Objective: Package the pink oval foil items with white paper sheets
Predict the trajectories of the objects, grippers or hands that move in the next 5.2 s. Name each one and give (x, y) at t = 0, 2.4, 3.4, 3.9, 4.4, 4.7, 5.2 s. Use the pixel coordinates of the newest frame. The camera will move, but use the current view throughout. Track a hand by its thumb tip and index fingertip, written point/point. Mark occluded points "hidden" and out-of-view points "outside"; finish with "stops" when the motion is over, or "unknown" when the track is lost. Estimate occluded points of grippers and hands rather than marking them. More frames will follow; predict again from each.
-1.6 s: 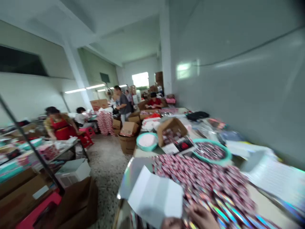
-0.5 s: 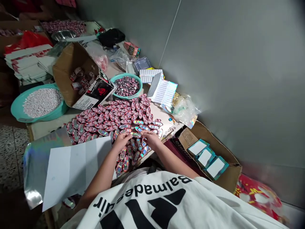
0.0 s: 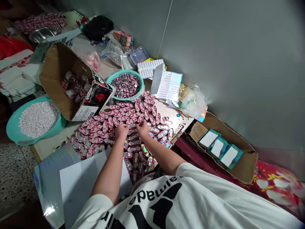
white-backed holographic sticker sheet: (88, 188) (108, 172) (117, 197) (92, 193) (78, 200) (72, 211) (72, 213)
left hand: (129, 126)/(129, 126) (83, 217)/(81, 205) (99, 215)/(88, 206) (75, 212)/(56, 205) (39, 220)/(41, 205) outside outside
right hand: (137, 124)/(139, 123) (154, 148)/(146, 140) (119, 211)/(111, 202) (89, 191)/(79, 171) (58, 217)/(47, 187) (55, 219)/(56, 203) (88, 194)/(87, 191)

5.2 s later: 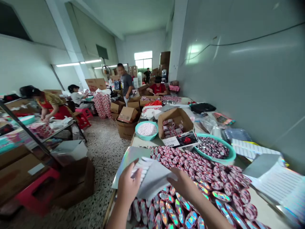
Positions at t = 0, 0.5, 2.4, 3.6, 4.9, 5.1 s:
white-backed holographic sticker sheet: (151, 177) (170, 201) (147, 178) (157, 219) (188, 205) (187, 203)
left hand: (140, 167)/(139, 162) (168, 200)/(163, 190) (133, 177)/(141, 176) (153, 201)/(153, 205) (154, 211)/(153, 214) (155, 215)/(153, 213)
right hand: (168, 177)/(165, 176) (178, 182)/(162, 180) (160, 152)/(160, 160) (164, 183)/(150, 170) (159, 224)/(149, 211) unknown

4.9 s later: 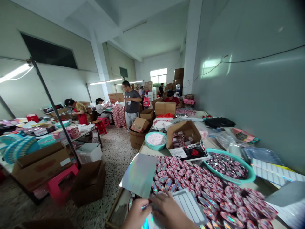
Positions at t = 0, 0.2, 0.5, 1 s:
white-backed holographic sticker sheet: (183, 207) (185, 210) (191, 224) outside
left hand: (152, 206)/(152, 211) (153, 213)/(152, 213) outside outside

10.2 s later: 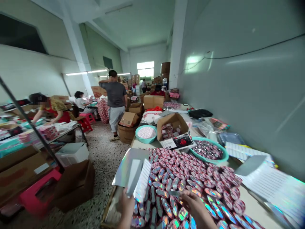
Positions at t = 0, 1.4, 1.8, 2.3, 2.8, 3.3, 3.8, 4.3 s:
small holographic sticker strip: hidden (199, 222) (200, 189) (198, 176) stops

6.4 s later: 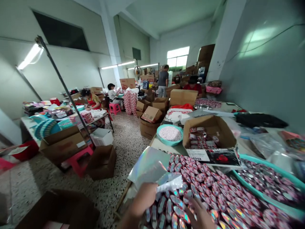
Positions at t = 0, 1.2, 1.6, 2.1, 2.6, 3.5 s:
white-backed holographic sticker sheet: (159, 178) (174, 186) (192, 190) (193, 202) (182, 209) outside
left hand: (156, 190)/(159, 189) outside outside (176, 211)/(179, 211) (167, 211)/(178, 219) outside
right hand: (184, 201)/(179, 191) (205, 207)/(203, 200) (207, 220)/(215, 215) (199, 216)/(215, 217) outside outside

